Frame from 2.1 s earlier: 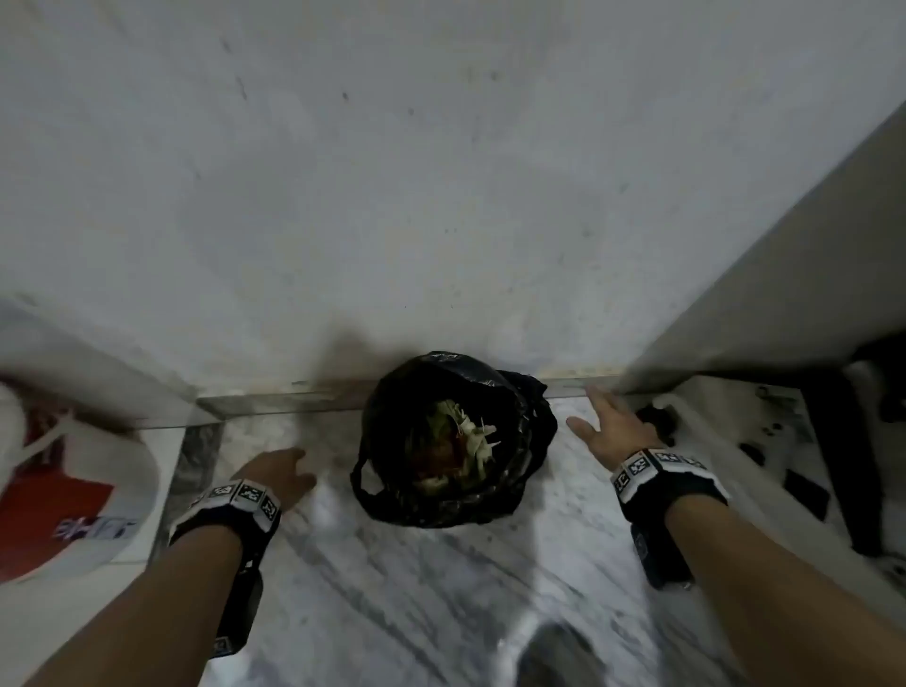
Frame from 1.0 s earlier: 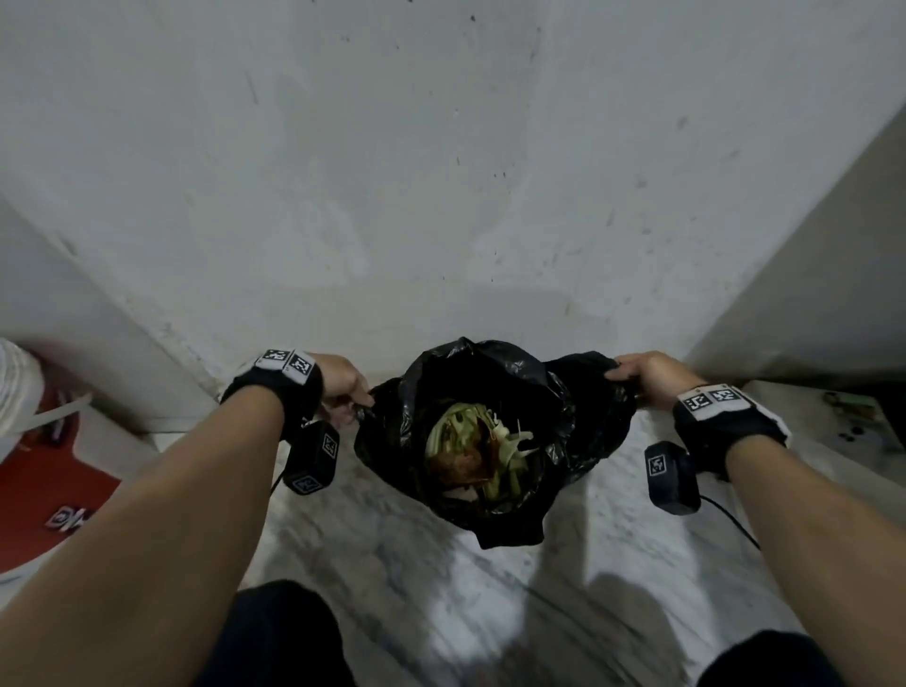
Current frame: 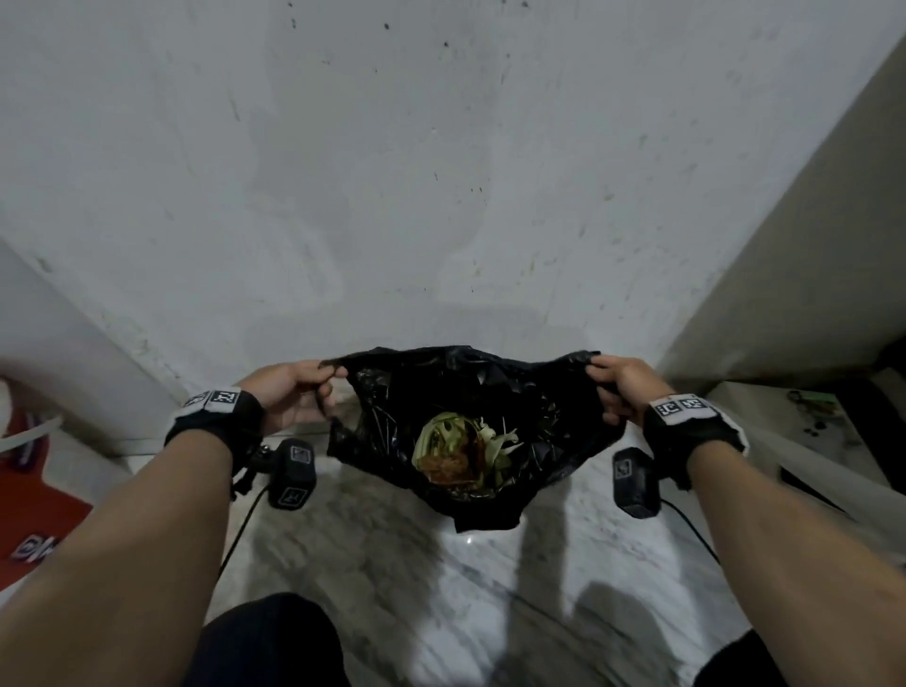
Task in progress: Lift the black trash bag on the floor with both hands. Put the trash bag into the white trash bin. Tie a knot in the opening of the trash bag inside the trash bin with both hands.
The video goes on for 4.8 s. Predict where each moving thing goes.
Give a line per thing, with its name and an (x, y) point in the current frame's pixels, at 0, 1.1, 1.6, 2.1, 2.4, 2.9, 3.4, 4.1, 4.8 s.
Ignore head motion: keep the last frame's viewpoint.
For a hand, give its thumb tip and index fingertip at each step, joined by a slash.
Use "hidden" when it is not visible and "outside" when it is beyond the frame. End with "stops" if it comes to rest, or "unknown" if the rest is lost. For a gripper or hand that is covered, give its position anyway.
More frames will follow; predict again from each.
black trash bag: (471, 432) (475, 398) (446, 397) (401, 425) (401, 427) (395, 409) (411, 412) (430, 416) (442, 425)
left hand: (330, 373)/(344, 376) (322, 302)/(331, 309) (325, 326)/(360, 292) (395, 323)/(401, 316) (420, 351)/(421, 354) (384, 340)/(385, 349) (380, 346)/(386, 353) (358, 338)/(363, 343) (357, 356)/(368, 359)
right hand: (587, 371)/(592, 375) (641, 269)/(650, 273) (585, 281)/(549, 274) (427, 337)/(394, 297) (436, 357)/(408, 325) (391, 341)/(383, 329) (396, 358)/(398, 357) (447, 358)/(474, 360) (496, 368)/(517, 375)

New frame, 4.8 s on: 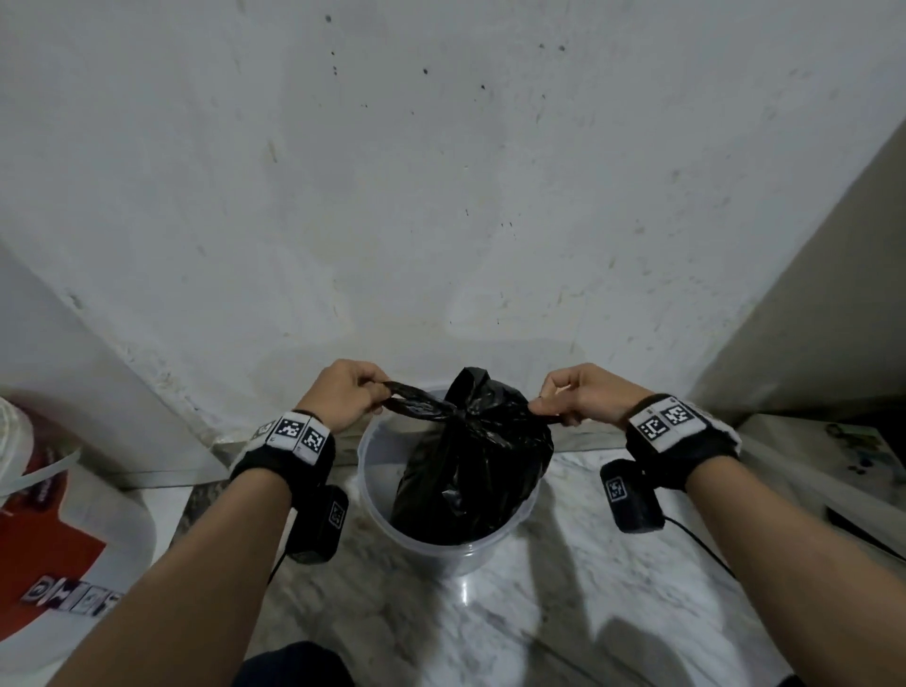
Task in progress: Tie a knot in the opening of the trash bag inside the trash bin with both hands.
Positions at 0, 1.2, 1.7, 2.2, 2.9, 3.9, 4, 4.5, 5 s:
black trash bag: (473, 465) (460, 471) (446, 475) (456, 471) (453, 466) (462, 474) (463, 468) (457, 467) (456, 469)
left hand: (384, 391)/(395, 394) (365, 375)/(371, 386) (409, 340)/(378, 375) (399, 392)/(370, 417) (430, 377)/(424, 382) (472, 405)/(482, 400) (461, 390)/(466, 393) (444, 389)/(448, 393) (424, 384)/(435, 377)
right hand: (528, 404)/(550, 412) (510, 428)/(497, 406) (475, 434)/(506, 441) (522, 355)/(505, 372) (493, 382)/(476, 363) (462, 384)/(462, 385) (462, 381)/(479, 389) (471, 405)/(483, 406) (500, 374)/(505, 378)

